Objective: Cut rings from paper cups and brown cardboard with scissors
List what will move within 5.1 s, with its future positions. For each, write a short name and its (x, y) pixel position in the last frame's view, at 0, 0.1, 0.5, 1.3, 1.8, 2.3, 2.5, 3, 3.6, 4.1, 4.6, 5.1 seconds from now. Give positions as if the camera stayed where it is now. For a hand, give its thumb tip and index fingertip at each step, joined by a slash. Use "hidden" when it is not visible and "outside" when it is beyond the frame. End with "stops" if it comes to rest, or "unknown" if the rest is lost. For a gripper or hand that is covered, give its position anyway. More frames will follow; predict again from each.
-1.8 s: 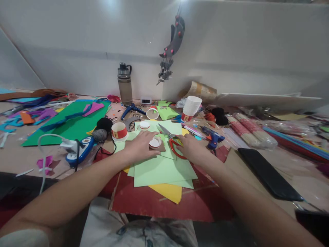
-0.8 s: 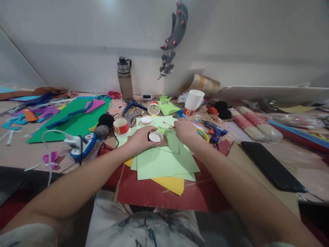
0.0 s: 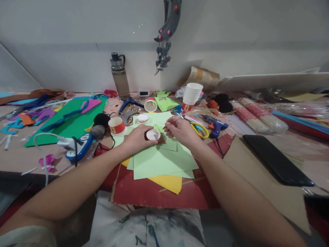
white paper cup base with red rim: (153, 135) (153, 135) (153, 135) (152, 135) (153, 136) (153, 135) (153, 135) (153, 136) (153, 135) (153, 135) (153, 134) (149, 130)
red and clear pen: (172, 122) (172, 123) (170, 124) (169, 125) (169, 124) (169, 126) (169, 126) (169, 125) (170, 125) (170, 124) (167, 118) (170, 120)
left hand: (156, 142)/(155, 129) (156, 141)/(155, 130) (157, 141)/(155, 130) (157, 141)/(155, 131) (156, 140)/(155, 131) (157, 141)/(155, 131) (157, 142)/(155, 131) (157, 141)/(155, 131) (157, 142)/(155, 131) (158, 142)/(156, 130) (158, 139)/(155, 129) (153, 135)/(151, 125)
right hand: (166, 123)/(166, 127) (165, 125)/(165, 128) (163, 128)/(162, 130) (163, 130)/(163, 134) (163, 132)/(163, 134) (165, 129)/(166, 131) (165, 127)/(166, 129) (164, 129)/(165, 132) (163, 133)/(164, 135) (166, 124)/(167, 126) (162, 119)/(162, 122) (164, 122)/(165, 124)

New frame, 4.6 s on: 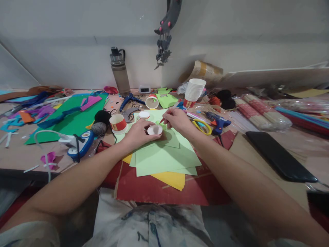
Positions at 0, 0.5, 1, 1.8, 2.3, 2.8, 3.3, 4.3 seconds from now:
red and clear pen: (170, 114) (172, 116) (171, 117) (171, 117) (165, 112) (165, 115) (161, 116) (170, 113)
left hand: (160, 136)/(157, 126) (155, 132)/(153, 122) (156, 140)/(153, 124) (158, 138)/(159, 135) (156, 139)/(156, 139) (157, 139)/(158, 138) (158, 140)/(159, 137) (157, 138)/(158, 135)
right hand: (163, 116)/(164, 118) (166, 118)/(167, 121) (163, 118)/(162, 120) (164, 118)/(162, 122) (160, 116)/(160, 119) (159, 119)/(160, 122) (157, 121)/(157, 123) (164, 116)/(164, 119)

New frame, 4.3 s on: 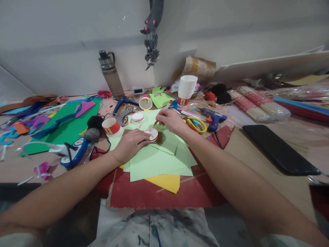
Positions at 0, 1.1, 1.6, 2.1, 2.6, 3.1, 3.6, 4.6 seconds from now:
red and clear pen: (162, 113) (156, 116) (159, 116) (159, 116) (210, 111) (214, 130) (239, 102) (164, 112)
right hand: (157, 117)/(157, 121) (152, 123)/(152, 124) (156, 123)/(155, 125) (157, 119)/(156, 122) (204, 115)/(202, 118) (215, 129)/(215, 130) (232, 104)/(222, 107) (157, 112)/(158, 118)

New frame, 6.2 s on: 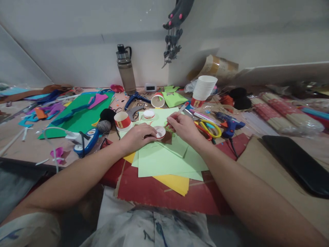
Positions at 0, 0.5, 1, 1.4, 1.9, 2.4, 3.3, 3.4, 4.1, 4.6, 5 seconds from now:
red and clear pen: (177, 115) (178, 115) (175, 117) (175, 116) (173, 114) (161, 114) (156, 113) (157, 113) (168, 114) (174, 119) (177, 124)
right hand: (168, 117)/(169, 122) (168, 117)/(169, 122) (167, 120)/(168, 124) (167, 120)/(169, 124) (165, 117)/(166, 121) (155, 117)/(158, 121) (151, 120)/(153, 123) (152, 120)/(153, 123) (162, 120)/(163, 124) (167, 125)/(167, 130) (167, 128)/(167, 135)

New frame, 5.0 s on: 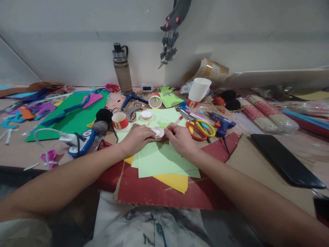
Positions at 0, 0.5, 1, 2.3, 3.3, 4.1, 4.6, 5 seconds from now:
red and clear pen: (175, 124) (172, 129) (172, 130) (162, 144) (174, 128) (147, 115) (143, 116) (143, 116)
right hand: (165, 129)/(165, 135) (162, 133)/(162, 139) (162, 134)/(161, 139) (156, 143)/(154, 143) (165, 124)/(161, 123) (144, 121)/(148, 125) (144, 125)/(148, 126) (145, 126)/(148, 128)

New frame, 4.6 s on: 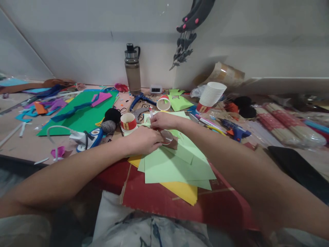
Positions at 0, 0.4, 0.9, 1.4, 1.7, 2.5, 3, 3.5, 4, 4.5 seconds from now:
red and clear pen: (152, 118) (152, 118) (153, 118) (158, 117) (162, 118) (174, 117) (180, 122) (179, 166) (157, 154) (166, 163)
left hand: (162, 143)/(165, 144) (163, 143)/(162, 144) (162, 143)/(167, 144) (162, 143)/(168, 143) (161, 143)/(168, 143) (161, 143)/(167, 143) (159, 142)/(166, 143) (157, 140)/(166, 141) (155, 137)/(164, 140) (160, 139)/(163, 140)
right hand: (153, 127)/(157, 129) (153, 128)/(157, 131) (153, 126)/(156, 131) (156, 123)/(159, 127) (155, 122)/(161, 126) (170, 123)/(172, 127) (173, 125)/(175, 131) (169, 161)/(164, 157) (157, 151)/(156, 148) (162, 154)/(161, 156)

